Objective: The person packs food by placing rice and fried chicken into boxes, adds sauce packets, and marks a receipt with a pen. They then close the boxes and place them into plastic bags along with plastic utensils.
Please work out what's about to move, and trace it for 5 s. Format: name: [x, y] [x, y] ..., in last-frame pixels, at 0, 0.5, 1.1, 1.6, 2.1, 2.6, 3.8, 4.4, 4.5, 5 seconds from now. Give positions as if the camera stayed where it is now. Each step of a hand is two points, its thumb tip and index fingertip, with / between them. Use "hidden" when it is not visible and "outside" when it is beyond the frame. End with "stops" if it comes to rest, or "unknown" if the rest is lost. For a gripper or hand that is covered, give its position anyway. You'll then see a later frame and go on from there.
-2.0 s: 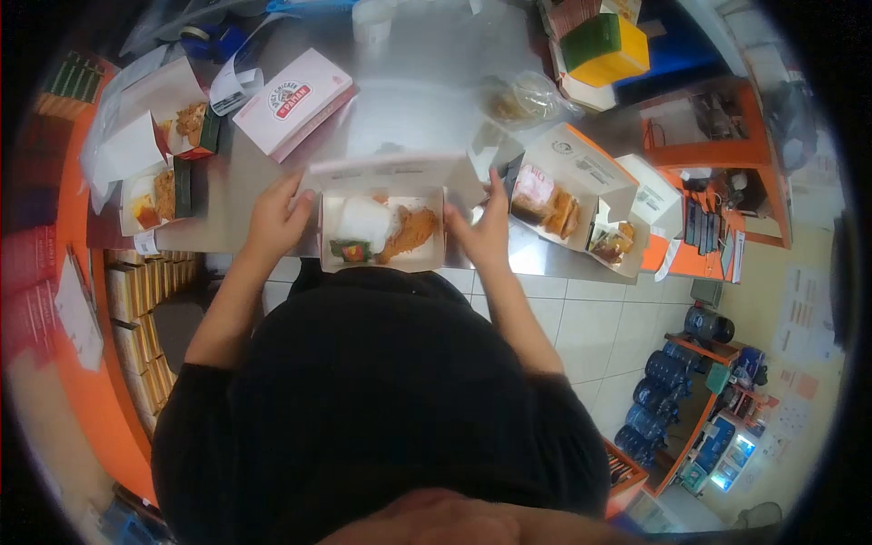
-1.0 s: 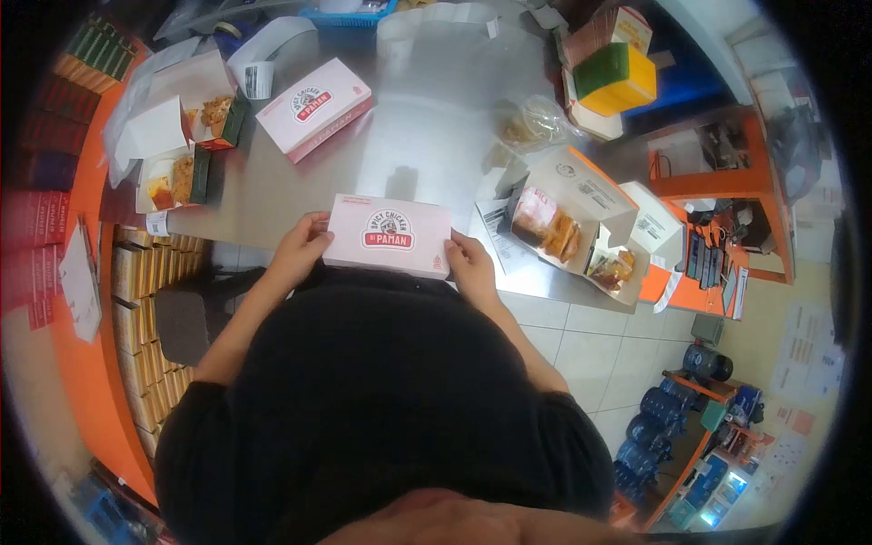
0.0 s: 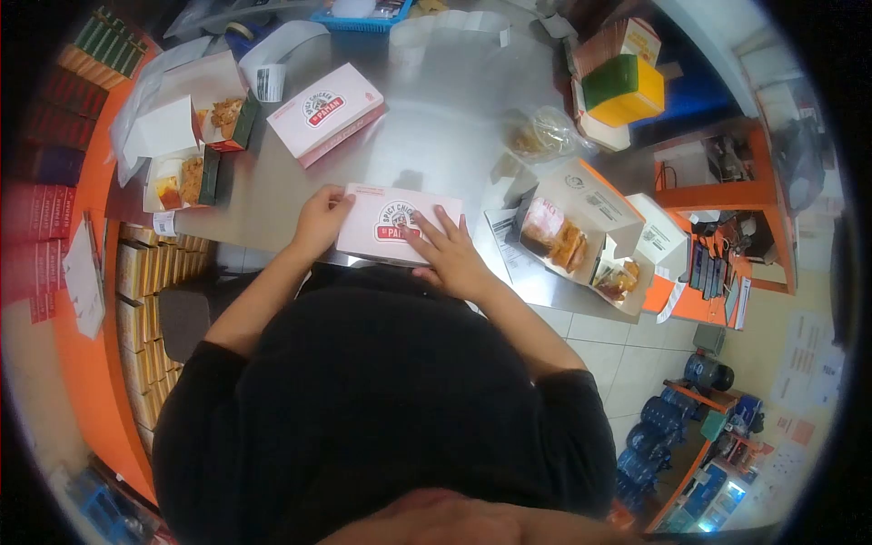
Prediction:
pink and red chicken meal box: [401, 225] [404, 223] [405, 222] [351, 149] [332, 102] [352, 97] stops
clear plastic carrier bag: hidden hidden hidden hidden hidden [118, 118] [121, 138] hidden [28, 229] [166, 371]
left hand: [348, 201]/[345, 187] [361, 216]/[348, 182] [362, 254]/[383, 226] [270, 166]/[276, 155] [289, 116]/[300, 119] [113, 158]/[119, 160] [87, 155]/[93, 147] unknown
right hand: [419, 268]/[407, 227] [422, 263]/[406, 226] [414, 265]/[405, 220] [392, 179]/[334, 126] [351, 72]/[362, 61] [413, 35]/[436, 28] [144, 130]/[145, 135] unknown

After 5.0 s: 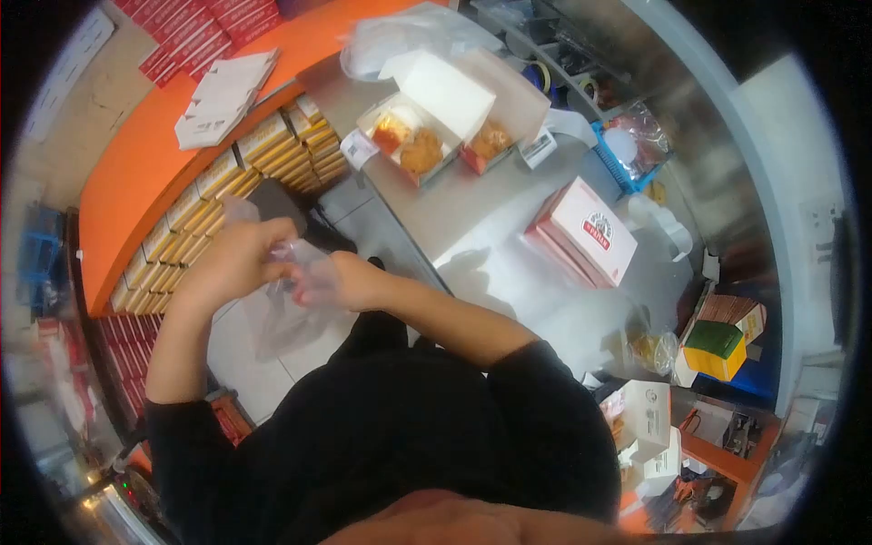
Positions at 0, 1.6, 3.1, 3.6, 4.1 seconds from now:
pink and red chicken meal box: [591, 232] [591, 232] [320, 287] [478, 246] [517, 239]
pink and red chicken meal box: [556, 243] [556, 243] [556, 243] [556, 243] [576, 231]
clear plastic carrier bag: [293, 293] [314, 279] [324, 293] [485, 280] [536, 271]
left hand: [289, 269]/[284, 240] [258, 320]/[254, 313] [217, 144]/[253, 137] [429, 300]/[425, 267] [538, 309]/[535, 294]
right hand: [305, 297]/[302, 281] [371, 328]/[362, 303] [375, 336]/[401, 284] [499, 277]/[501, 295] [569, 258]/[582, 204]

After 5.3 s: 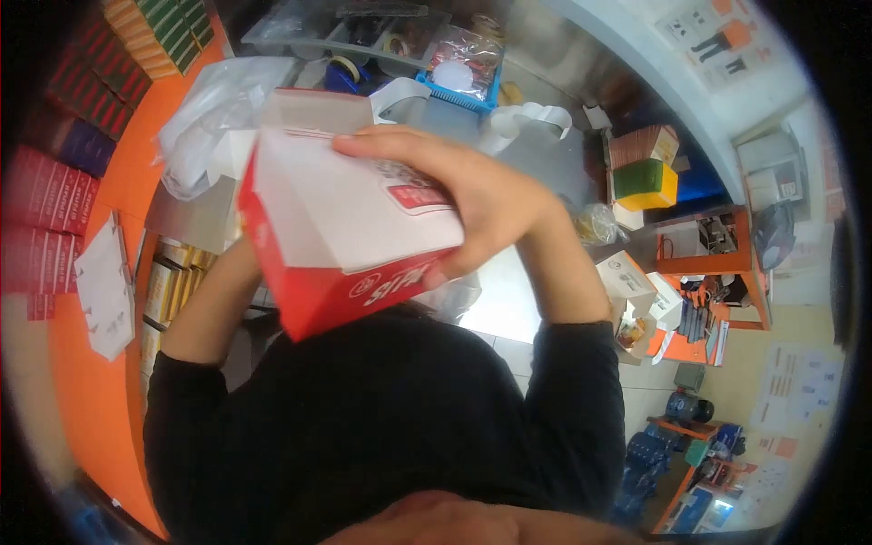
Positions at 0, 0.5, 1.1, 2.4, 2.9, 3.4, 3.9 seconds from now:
pink and red chicken meal box: [357, 225] [540, 153] [458, 309] [462, 267] [483, 221] [456, 202] [456, 202]
clear plastic carrier bag: [443, 293] [462, 249] [472, 286] [429, 268] [464, 190] [448, 205] [448, 205]
left hand: [370, 176]/[390, 159] [492, 179]/[495, 154] [425, 215]/[442, 187] [464, 300]/[486, 269] [554, 103]/[551, 118] [291, 187]/[304, 191] [173, 67]/[179, 65]
right hand: [432, 272]/[347, 142] [628, 249]/[586, 27] [549, 321]/[466, 239] [576, 350]/[570, 345] [652, 175]/[652, 176] [284, 14]/[279, 9] outside

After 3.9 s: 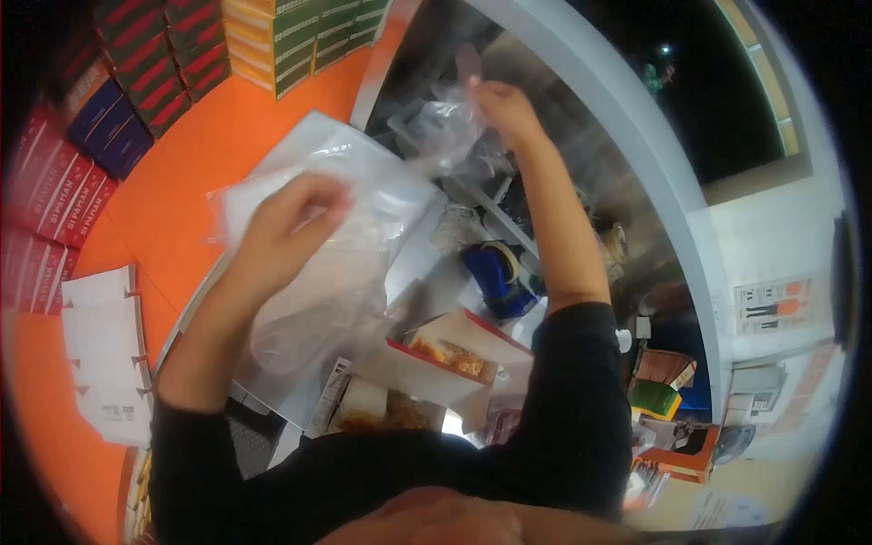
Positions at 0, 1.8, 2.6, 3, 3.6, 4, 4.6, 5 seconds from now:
clear plastic carrier bag: [524, 420] [524, 420] [522, 441] [536, 457] [513, 428] [504, 425] [533, 454] [517, 449]
clear plastic-wrapped utensils: [450, 120] [635, 475] hidden hidden hidden hidden hidden hidden
left hand: [345, 210]/[344, 190] [581, 524]/[578, 522] [547, 538]/[544, 535] [549, 536]/[549, 533] [506, 466]/[510, 455] [532, 489]/[529, 481] [542, 517]/[543, 507] [547, 539]/[547, 538]
right hand: [473, 73]/[463, 90] [637, 478]/[636, 468] [523, 476]/[522, 469] [560, 500]/[552, 490] [569, 499]/[561, 493] [530, 477]/[527, 468] [600, 498]/[605, 492] [516, 489]/[512, 476]

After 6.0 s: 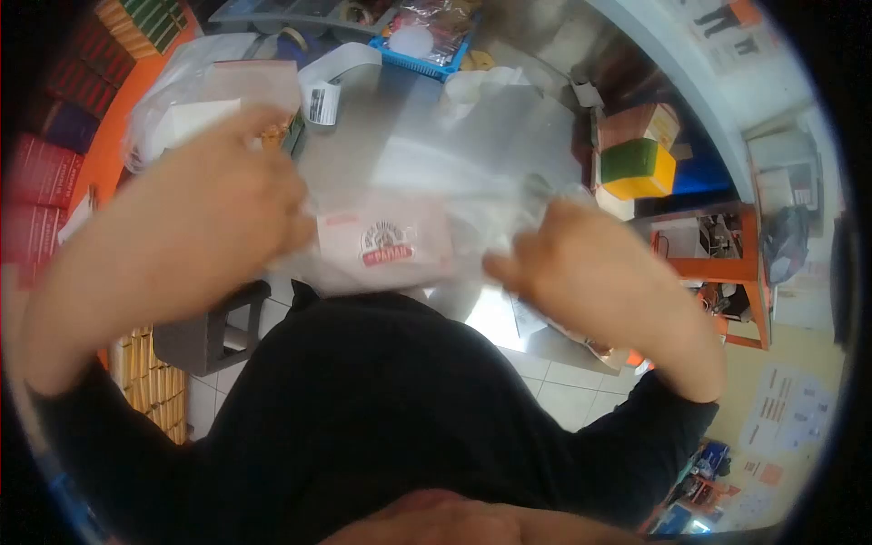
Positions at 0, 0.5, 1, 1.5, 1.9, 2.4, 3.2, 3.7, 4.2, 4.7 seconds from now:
pink and red chicken meal box: [384, 247] [380, 256] [407, 286] [383, 199] [398, 240] [386, 179] stops
clear plastic carrier bag: [409, 243] [390, 262] [420, 290] [431, 208] [413, 298] [384, 197] [360, 130] [360, 137] stops
left hand: [257, 230]/[263, 224] [378, 303]/[384, 272] [411, 311]/[426, 305] [417, 184]/[423, 179] [430, 302]/[426, 292] [382, 175]/[392, 168] [343, 110]/[359, 98] outside outside [232, 3]/outside
right hand: [535, 280]/[523, 262] [392, 288]/[397, 237] [440, 279]/[404, 264] [462, 233]/[470, 220] [404, 180]/[391, 182] [371, 24]/[370, 24] outside outside outside outside

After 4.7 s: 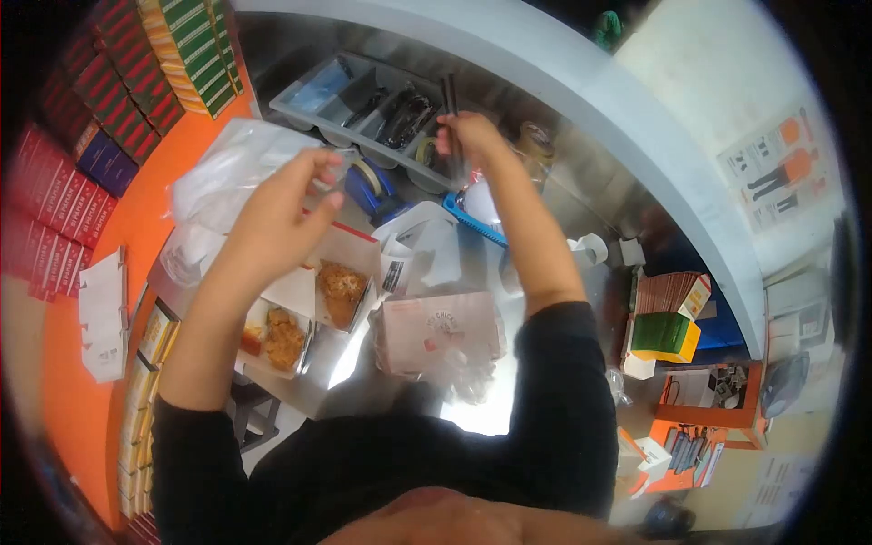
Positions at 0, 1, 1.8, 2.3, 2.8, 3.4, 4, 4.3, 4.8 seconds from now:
clear packet of black straws: [452, 129] [432, 138] [417, 163] [411, 154] [404, 162] [403, 181] [369, 188] [376, 200] [439, 176]
black straw: hidden hidden hidden hidden hidden hidden hidden [382, 181] [542, 165]
left hand: [329, 194]/[333, 158] [398, 98]/[405, 82] [377, 126]/[380, 117] [361, 113]/[358, 109] [348, 134]/[351, 130] [346, 161]/[345, 148] [357, 168]/[351, 167] [367, 181]/[360, 180] [422, 189]/[451, 156]
right hand: [446, 111]/[437, 118] [458, 176]/[455, 142] [460, 185]/[451, 162] [453, 181]/[445, 158] [449, 185]/[438, 162] [452, 191]/[437, 171] [389, 182]/[386, 162] [391, 209]/[394, 194] [651, 169]/[642, 152]

